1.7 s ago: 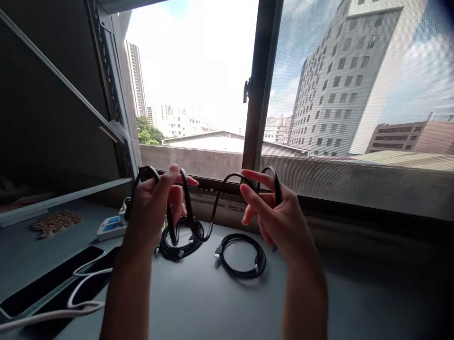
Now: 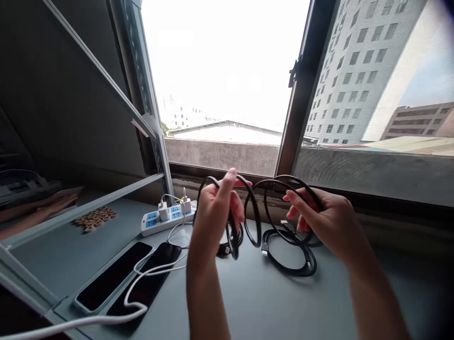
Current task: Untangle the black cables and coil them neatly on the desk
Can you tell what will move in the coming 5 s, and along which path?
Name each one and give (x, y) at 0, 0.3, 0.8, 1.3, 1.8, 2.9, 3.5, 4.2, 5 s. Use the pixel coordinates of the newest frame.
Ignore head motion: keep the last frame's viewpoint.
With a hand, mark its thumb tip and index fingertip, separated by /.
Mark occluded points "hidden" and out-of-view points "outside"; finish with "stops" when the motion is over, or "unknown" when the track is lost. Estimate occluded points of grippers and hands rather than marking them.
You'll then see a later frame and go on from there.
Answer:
black HDMI cable: (257, 206) (254, 191) (256, 211) (287, 208) (318, 224) (299, 185) (316, 183) (315, 192) (300, 188)
left hand: (240, 169)/(254, 187) (214, 168)/(223, 179) (266, 175)/(259, 188) (277, 174)/(292, 216) (312, 184)/(304, 199) (275, 173)/(254, 201) (288, 175)/(268, 209) (276, 179)/(275, 200) (273, 178)/(266, 206)
right hand: (288, 192)/(289, 204) (322, 176)/(304, 187) (275, 192)/(254, 196) (282, 229)/(282, 199) (309, 198)/(303, 198) (321, 187)/(311, 183) (325, 190)/(323, 178) (342, 185)/(344, 185) (302, 187)/(300, 188)

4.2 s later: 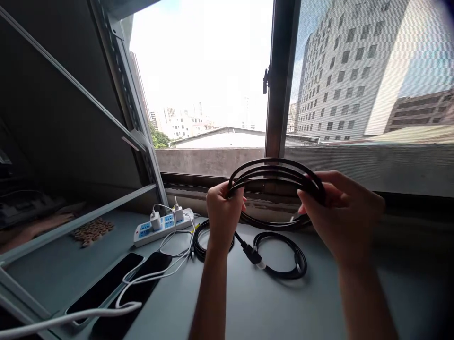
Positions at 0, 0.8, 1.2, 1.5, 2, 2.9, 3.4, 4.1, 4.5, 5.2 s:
black HDMI cable: (275, 194) (263, 190) (245, 194) (240, 210) (229, 218) (248, 212) (270, 239) (294, 231) (313, 223) (255, 202)
left hand: (243, 183)/(241, 204) (235, 183)/(227, 210) (221, 181)/(214, 204) (229, 191)/(218, 206) (225, 205)/(225, 211) (235, 194)/(238, 202) (263, 203)/(248, 215) (280, 201)/(257, 215) (291, 196)/(272, 215) (241, 188)/(225, 207)
right hand: (296, 185)/(298, 185) (268, 189)/(270, 190) (249, 197)/(247, 199) (251, 197)/(257, 179) (243, 202)/(238, 188) (257, 196)/(263, 187) (281, 216)/(297, 222) (318, 187)/(301, 182) (338, 186)/(329, 177) (282, 199)/(277, 168)

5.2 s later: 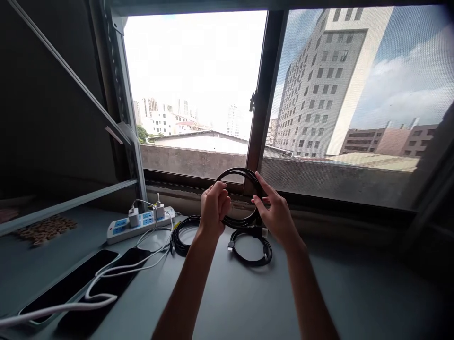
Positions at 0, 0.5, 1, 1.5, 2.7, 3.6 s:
black HDMI cable: (238, 198) (237, 201) (251, 213) (265, 221) (253, 243) (251, 243)
left hand: (228, 186)/(214, 201) (228, 185)/(211, 199) (254, 199)/(233, 210) (244, 195)/(226, 206) (248, 232)/(243, 223) (234, 233)/(237, 217)
right hand: (257, 198)/(256, 174) (263, 200)/(258, 179) (263, 191)/(263, 193) (277, 195)/(273, 171) (265, 237)/(263, 235) (256, 227)/(256, 226)

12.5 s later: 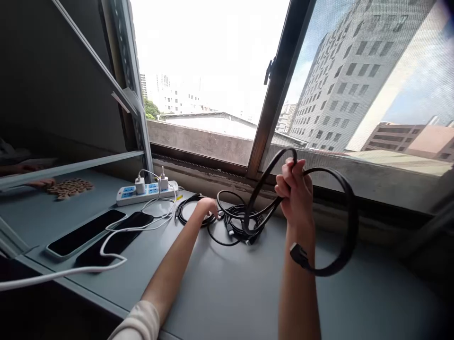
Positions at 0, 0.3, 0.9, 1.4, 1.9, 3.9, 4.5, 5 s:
black HDMI cable: (273, 203) (269, 197) (253, 201) (239, 184) (245, 177) (239, 185) (236, 190) (227, 196)
left hand: (223, 201)/(220, 199) (220, 191)/(213, 200) (225, 154)/(217, 168) (157, 133)/(155, 149) (172, 134)/(168, 155) (264, 184)/(249, 159) (256, 172)/(248, 161) (220, 158)/(216, 146)
right hand: (298, 161)/(285, 168) (299, 160)/(288, 167) (274, 162)/(259, 172) (277, 176)/(275, 183) (304, 182)/(295, 170) (254, 175)/(255, 162) (251, 177)/(260, 160) (286, 192)/(291, 191)

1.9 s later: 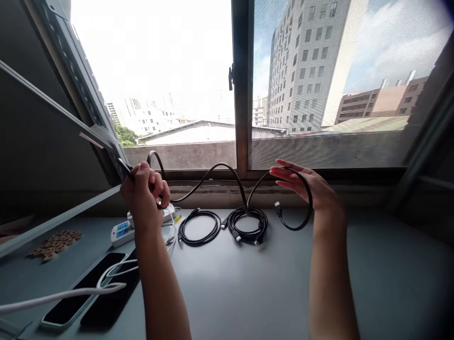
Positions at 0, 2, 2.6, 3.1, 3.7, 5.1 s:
black HDMI cable: (234, 184) (231, 193) (230, 199) (223, 206) (233, 173) (248, 189)
left hand: (151, 164)/(153, 186) (254, 185)/(234, 165) (242, 177)/(233, 168) (205, 173)/(198, 162) (192, 162)/(199, 164) (244, 181)/(243, 212)
right hand: (290, 172)/(279, 164) (241, 181)/(239, 168) (239, 183)/(243, 165) (277, 186)/(282, 183) (283, 167)/(286, 157) (240, 178)/(230, 184)

